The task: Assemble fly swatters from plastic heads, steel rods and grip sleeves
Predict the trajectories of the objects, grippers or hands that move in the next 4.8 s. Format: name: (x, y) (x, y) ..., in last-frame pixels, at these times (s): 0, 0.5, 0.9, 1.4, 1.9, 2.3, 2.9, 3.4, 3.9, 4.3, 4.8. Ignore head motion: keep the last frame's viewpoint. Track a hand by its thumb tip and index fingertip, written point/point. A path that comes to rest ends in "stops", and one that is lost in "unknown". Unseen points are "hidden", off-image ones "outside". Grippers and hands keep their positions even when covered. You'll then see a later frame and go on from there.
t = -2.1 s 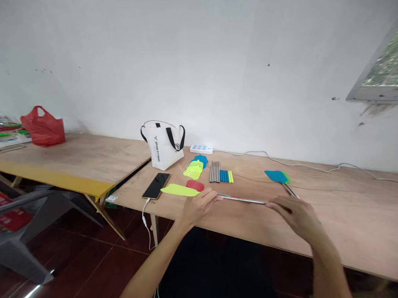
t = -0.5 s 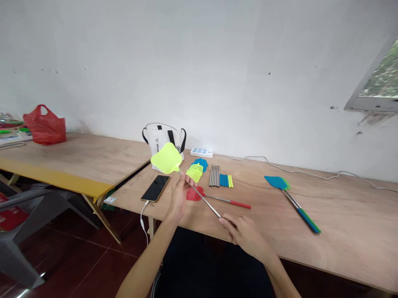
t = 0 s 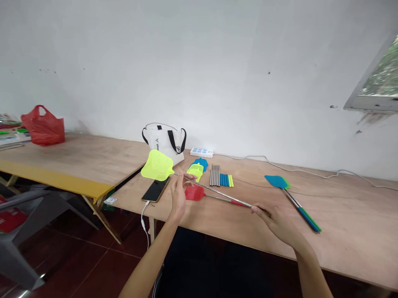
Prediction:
yellow fly swatter: (200, 185) (205, 187) (223, 205) (218, 198) (214, 201) (208, 202) (212, 203) stops
left hand: (183, 171)/(191, 180) (185, 174)/(194, 181) (222, 196)/(231, 204) (219, 192)/(227, 199) (238, 213)/(236, 226) (229, 212)/(226, 221) (230, 216)/(227, 219) (231, 217)/(226, 220) (228, 214)/(223, 219) (223, 208)/(220, 212) (225, 212)/(217, 218)
right hand: (253, 206)/(251, 215) (261, 207)/(258, 216) (235, 208)/(231, 209) (231, 207)/(228, 205) (234, 208)/(229, 208) (232, 211)/(221, 204) (234, 208)/(230, 205) (236, 209)/(231, 204) (238, 209)/(232, 203) (246, 202)/(243, 200) (241, 203)/(238, 203)

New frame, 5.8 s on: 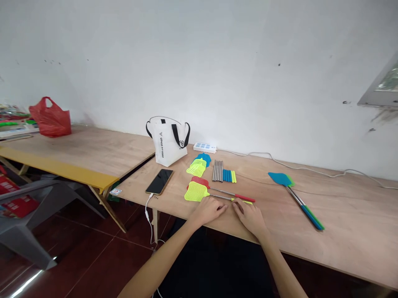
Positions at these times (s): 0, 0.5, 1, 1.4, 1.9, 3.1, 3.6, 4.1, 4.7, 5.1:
yellow fly swatter: (217, 196) (217, 196) (216, 196) (216, 195) (220, 195) (217, 192) (216, 196) (217, 191) (286, 193) (283, 194)
red fly swatter: (220, 191) (220, 191) (220, 191) (221, 191) (222, 191) (221, 189) (220, 190) (219, 187) (290, 193) (288, 193)
left hand: (227, 207)/(219, 214) (226, 207)/(218, 214) (219, 199)/(217, 203) (220, 200)/(217, 205) (221, 201)/(219, 200) (223, 203)/(222, 204) (223, 203)/(223, 203) (225, 207)/(223, 209) (225, 206)/(227, 207) (225, 206)/(226, 208)
right hand: (235, 204)/(233, 206) (234, 205)/(233, 205) (239, 202)/(237, 203) (241, 201)/(239, 203) (240, 202)/(240, 198) (236, 203)/(235, 205) (236, 202)/(235, 200) (239, 201)/(237, 203) (295, 205)/(297, 210) (295, 207)/(295, 206)

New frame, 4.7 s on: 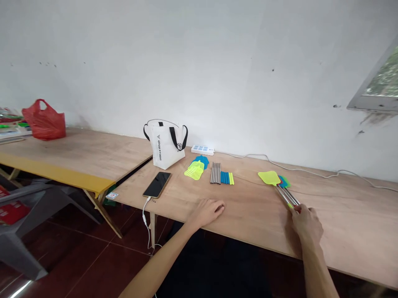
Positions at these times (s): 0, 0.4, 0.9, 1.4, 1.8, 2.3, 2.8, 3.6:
left hand: (223, 208)/(225, 209) (223, 208)/(224, 210) (223, 208)/(224, 210) (223, 208)/(225, 209) (223, 208)/(225, 209) (223, 208)/(225, 209) (223, 208)/(225, 209) (209, 192)/(210, 189)
right hand: (291, 206)/(293, 211) (292, 208)/(291, 207) (295, 210)/(292, 205) (296, 210)/(292, 204) (296, 210)/(293, 204) (294, 208)/(294, 206) (294, 209)/(293, 205) (263, 207)/(260, 199)

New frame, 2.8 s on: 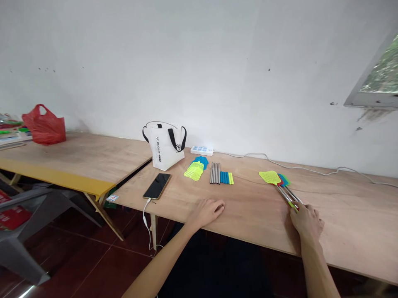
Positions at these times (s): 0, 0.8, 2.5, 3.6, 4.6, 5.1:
stack of yellow swatter heads: (194, 171) (194, 171) hidden (204, 193) (180, 186) (180, 186)
yellow grip sleeve: (230, 178) (230, 178) (230, 178) (230, 177) (242, 193) (242, 192)
yellow grip sleeve: (232, 178) (232, 178) (232, 178) (233, 177) (246, 194) (245, 192)
left hand: (223, 208)/(225, 209) (208, 192)/(209, 190) unknown
right hand: (294, 207)/(293, 203) (263, 205)/(260, 198) (255, 205)/(254, 197) (235, 184)/(231, 180) (253, 207)/(242, 195) (252, 207)/(243, 195)

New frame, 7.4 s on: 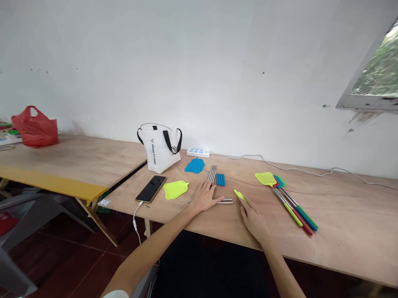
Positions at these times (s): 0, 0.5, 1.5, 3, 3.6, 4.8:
steel rod: (215, 203) (215, 200) (217, 197) (215, 197) (212, 211) (208, 202)
steel rod: (215, 199) (215, 197) (215, 195) (214, 194) (212, 209) (209, 190)
bunch of blue grip sleeves: (221, 180) (221, 180) (220, 179) (213, 177) stops
left hand: (225, 198)/(218, 188) (223, 195)/(214, 182) (229, 195)/(227, 183) (227, 193)/(221, 180) (228, 219)/(233, 211) (214, 207)/(221, 204)

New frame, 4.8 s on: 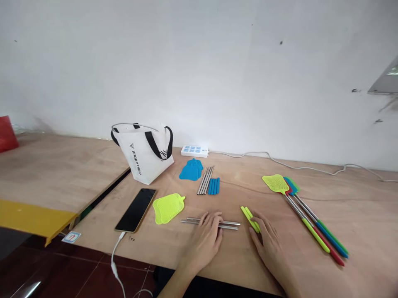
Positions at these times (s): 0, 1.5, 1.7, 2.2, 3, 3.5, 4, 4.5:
yellow grip sleeve: (249, 219) (245, 231) (250, 232) (246, 237) (241, 254) stops
yellow grip sleeve: (252, 218) (256, 212) (256, 212) (256, 212) (254, 213) (251, 220) (247, 227) (236, 227)
steel rod: (210, 223) (206, 246) (208, 254) (217, 262) (214, 276) stops
steel rod: (213, 221) (223, 241) (223, 241) (223, 241) (217, 239) (219, 244) (219, 243) (214, 244)
left hand: (218, 230)/(227, 226) (222, 227)/(222, 229) (224, 227)/(223, 229) (226, 230)/(226, 231) (225, 226)/(221, 223) (227, 232)/(218, 228) (226, 229)/(220, 230) (226, 230)/(226, 229)
right hand: (252, 230)/(249, 220) (256, 227)/(251, 224) (261, 226)/(255, 222) (255, 227)/(249, 223) (255, 225)/(251, 217) (264, 225)/(257, 220) (257, 229)/(251, 227) (244, 231)/(238, 227)

